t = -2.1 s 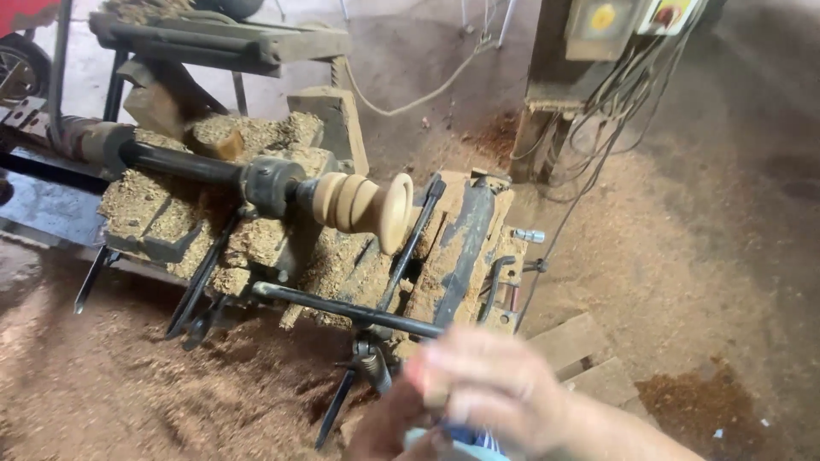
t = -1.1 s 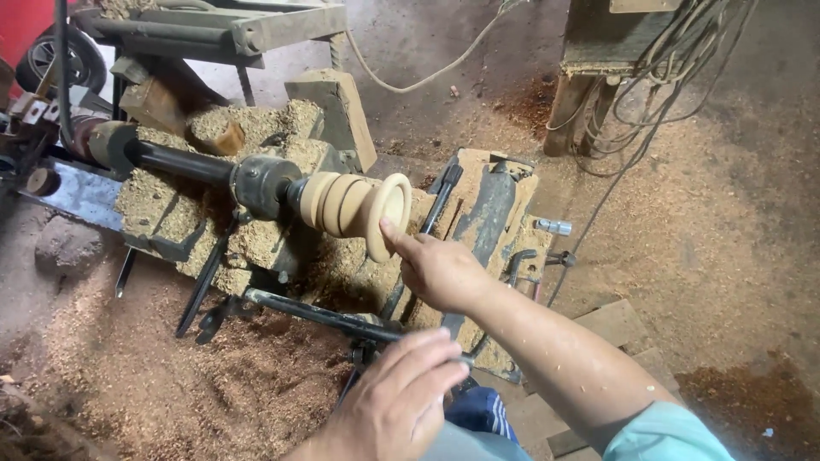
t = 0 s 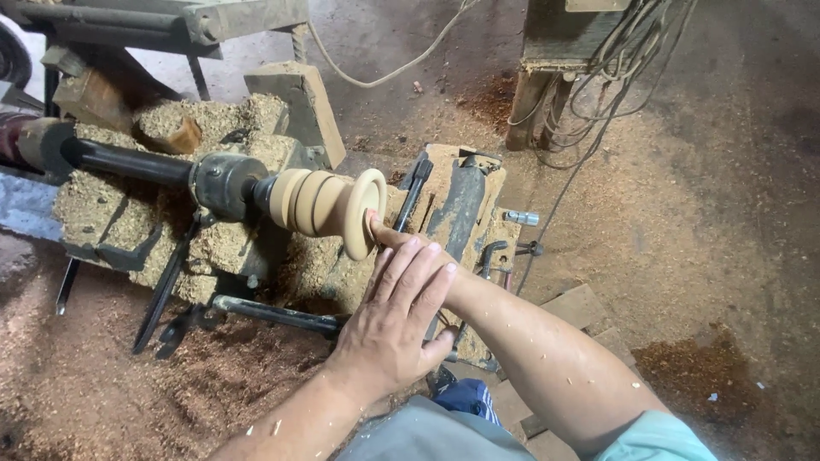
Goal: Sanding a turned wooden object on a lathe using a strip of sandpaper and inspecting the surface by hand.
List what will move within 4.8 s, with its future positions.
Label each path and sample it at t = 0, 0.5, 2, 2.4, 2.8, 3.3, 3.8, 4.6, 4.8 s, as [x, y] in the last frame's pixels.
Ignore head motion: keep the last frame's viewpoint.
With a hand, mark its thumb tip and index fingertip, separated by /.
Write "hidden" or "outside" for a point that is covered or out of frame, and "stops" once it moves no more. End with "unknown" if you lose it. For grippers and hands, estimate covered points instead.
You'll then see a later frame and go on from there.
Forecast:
left hand: [452, 328]/[451, 262] [445, 334]/[441, 264] [447, 322]/[437, 260] [446, 328]/[441, 259] [444, 328]/[443, 263] [455, 338]/[444, 262] [456, 336]/[450, 262] [450, 322]/[443, 257] [446, 323]/[437, 252]
right hand: [378, 216]/[366, 246] [358, 222]/[355, 258] [431, 263]/[440, 250] [434, 279]/[441, 254] [400, 293]/[404, 252] [378, 296]/[366, 246] [379, 272]/[369, 230] [389, 263]/[376, 222] [388, 260]/[374, 220]

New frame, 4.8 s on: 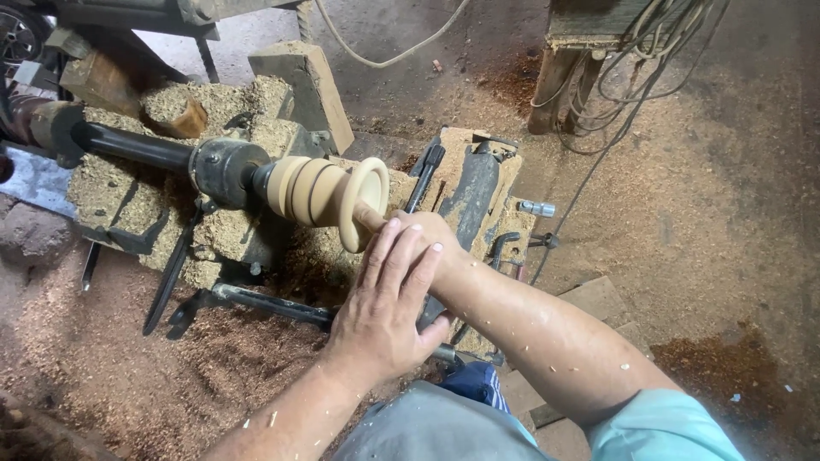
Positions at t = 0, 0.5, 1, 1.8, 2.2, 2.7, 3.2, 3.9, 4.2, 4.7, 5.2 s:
red sandpaper strip: [361, 218] [362, 211] [359, 210] [364, 210] [413, 225] [410, 234] [367, 221] [363, 214] [365, 219] [365, 213] [365, 212]
left hand: [446, 319]/[437, 245] [449, 322]/[450, 259] [450, 317]/[447, 254] [450, 319]/[451, 260] [452, 322]/[447, 269] [448, 314]/[441, 268] [442, 307]/[436, 268] [447, 306]/[441, 259] [445, 305]/[441, 259] [445, 308]/[447, 265] [450, 312]/[452, 269]
right hand: [392, 249]/[377, 208] [382, 254]/[363, 210] [377, 258]/[360, 209] [382, 265]/[365, 208] [429, 254]/[409, 218] [431, 247]/[410, 219] [384, 252]/[365, 215] [385, 260]/[361, 213] [386, 241]/[358, 208] [388, 257]/[363, 212] [383, 263]/[362, 212]

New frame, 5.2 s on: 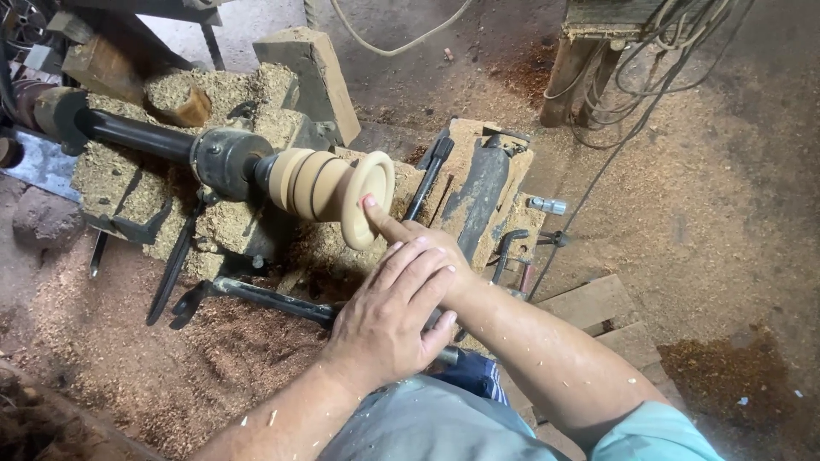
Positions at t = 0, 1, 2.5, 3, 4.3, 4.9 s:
red sandpaper strip: [368, 205] [447, 208] [444, 249] [437, 220] [377, 210] [378, 214]
left hand: [452, 312]/[456, 267] [446, 317]/[447, 281] [483, 264]/[470, 296] [441, 247]/[442, 263] [395, 282]/[380, 229] [394, 287]/[383, 232]
right hand: [386, 257]/[365, 204] [450, 241]/[448, 186] [451, 299]/[435, 213] [441, 219]/[423, 208] [382, 189]/[377, 151] [381, 195]/[377, 168]

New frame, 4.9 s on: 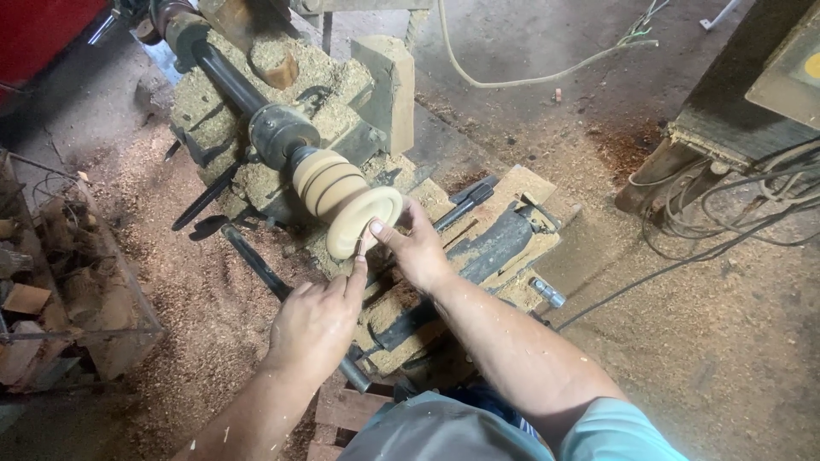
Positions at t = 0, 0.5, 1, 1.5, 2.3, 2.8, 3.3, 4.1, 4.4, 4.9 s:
left hand: [346, 309]/[358, 260] [341, 299]/[355, 263] [340, 299]/[353, 264] [337, 301]/[356, 267] [342, 297]/[352, 269] [353, 294]/[366, 269] [359, 298]/[369, 276] [342, 294]/[349, 271] [343, 293]/[346, 263] [349, 281]/[346, 255]
right hand: [373, 228]/[386, 202] [373, 223]/[393, 203] [378, 228]/[403, 210] [381, 266]/[373, 221] [391, 275]/[378, 225] [393, 280]/[381, 225] [389, 279]/[381, 225] [388, 276]/[369, 226] [389, 273]/[363, 222] [379, 269]/[357, 216]

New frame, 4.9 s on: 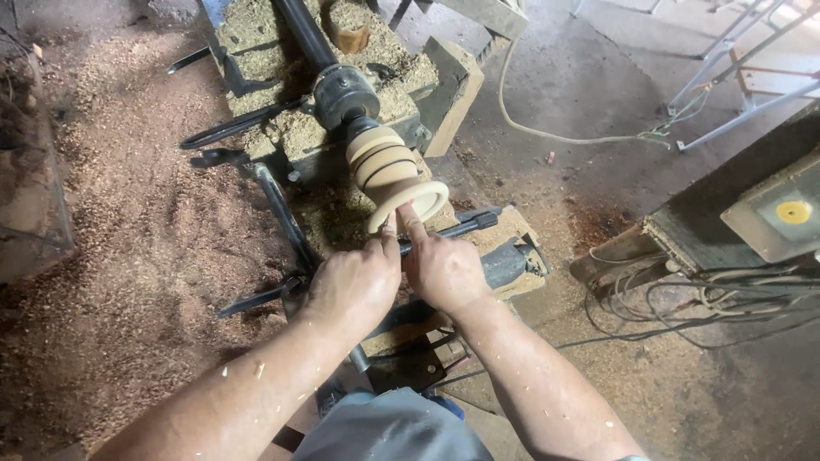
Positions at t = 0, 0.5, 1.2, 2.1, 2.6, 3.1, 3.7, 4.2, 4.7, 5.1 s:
red sandpaper strip: [396, 219] [396, 221] [408, 217] [427, 226] [432, 282] [437, 269] [432, 269] [441, 232] [425, 224] [432, 223]
left hand: [384, 261]/[387, 235] [396, 263]/[393, 244] [401, 264]/[403, 237] [421, 286]/[427, 253] [445, 240]/[428, 219] [437, 248]/[435, 239] [438, 237]/[434, 229] [435, 251]/[424, 244] [411, 254]/[406, 237] [412, 256]/[417, 229]
right hand: [410, 259]/[406, 202] [416, 260]/[409, 205] [407, 274]/[418, 208] [421, 238]/[424, 220] [434, 255]/[431, 237] [425, 268]/[421, 246] [406, 276]/[403, 271] [414, 277]/[413, 278] [426, 280]/[436, 231] [432, 278]/[434, 218]

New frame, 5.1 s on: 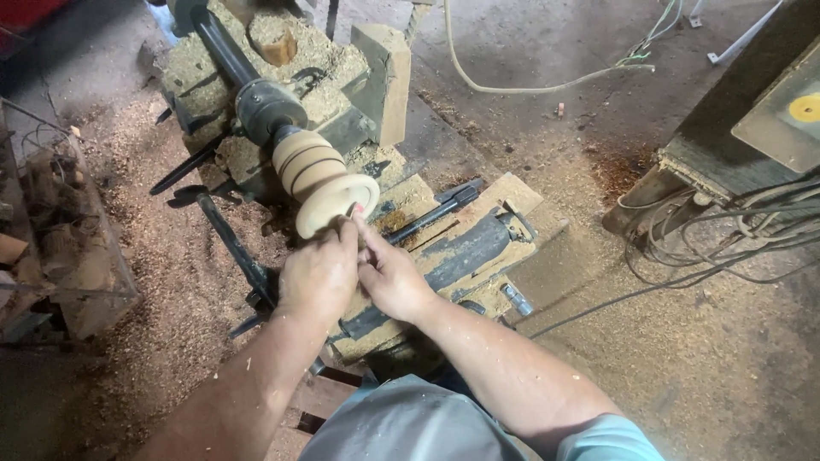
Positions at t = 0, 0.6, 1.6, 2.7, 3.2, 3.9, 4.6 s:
red sandpaper strip: [355, 216] [352, 216] [347, 216] [344, 215] [382, 303] [384, 296] [372, 296]
left hand: [344, 253]/[345, 226] [339, 253]/[343, 226] [338, 250]/[341, 230] [343, 257]/[343, 233] [374, 272]/[372, 259] [357, 262]/[360, 251] [342, 267]/[346, 253]
right hand: [363, 271]/[354, 212] [359, 275]/[350, 216] [360, 272]/[347, 216] [351, 273]/[338, 214] [375, 241]/[373, 257] [339, 232]/[353, 259] [331, 229]/[342, 252]

